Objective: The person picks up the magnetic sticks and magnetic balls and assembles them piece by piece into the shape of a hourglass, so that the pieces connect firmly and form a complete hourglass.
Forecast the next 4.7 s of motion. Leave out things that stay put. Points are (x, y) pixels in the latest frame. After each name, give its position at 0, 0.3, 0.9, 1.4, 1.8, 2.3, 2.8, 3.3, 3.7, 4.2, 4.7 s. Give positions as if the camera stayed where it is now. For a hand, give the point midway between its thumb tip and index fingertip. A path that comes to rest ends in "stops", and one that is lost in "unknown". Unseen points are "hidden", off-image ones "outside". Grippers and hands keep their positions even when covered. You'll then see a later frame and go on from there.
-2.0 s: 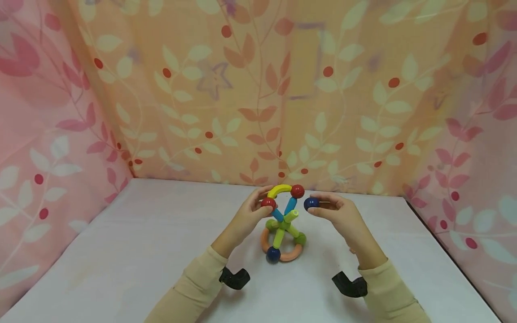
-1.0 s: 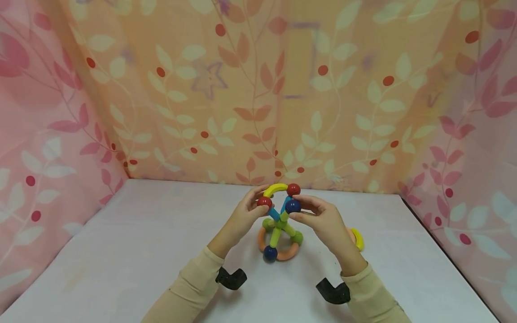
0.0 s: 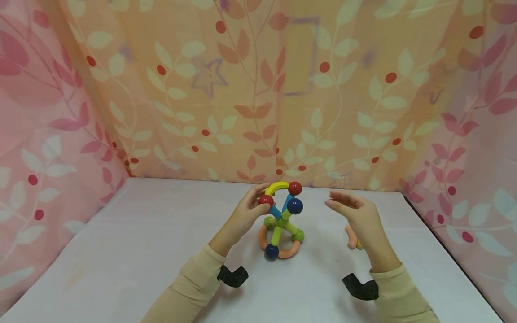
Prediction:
dark blue magnetic ball: (295, 206) (295, 206) (295, 206) (295, 206) (295, 206) (295, 206) (295, 206) (295, 216) stops
yellow curved magnetic stick: (361, 237) (361, 237) (360, 237) (358, 223) (328, 199) (313, 192) (308, 196) (307, 202) stops
right hand: (328, 198) (364, 220) (361, 234) (356, 219) (325, 194) (311, 186) (307, 190) (306, 195) (306, 195) (303, 229) (295, 234)

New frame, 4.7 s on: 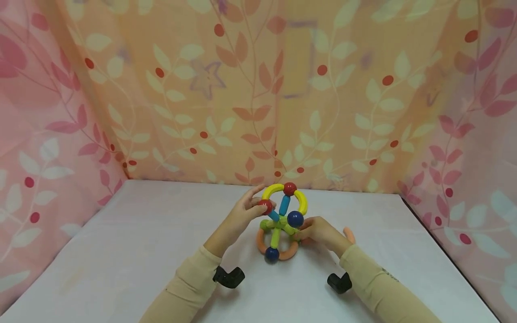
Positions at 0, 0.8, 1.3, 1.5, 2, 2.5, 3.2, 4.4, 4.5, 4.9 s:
dark blue magnetic ball: (296, 219) (298, 212) (298, 212) (297, 212) (301, 213) (306, 213) stops
peach curved magnetic stick: (351, 237) (351, 237) (351, 237) (351, 237) (351, 237) (351, 237) (351, 239) (298, 233) (297, 233) (294, 232)
right hand: (293, 236) (291, 226) (282, 217) (278, 219) (278, 220) (316, 217) (350, 235) (298, 230) stops

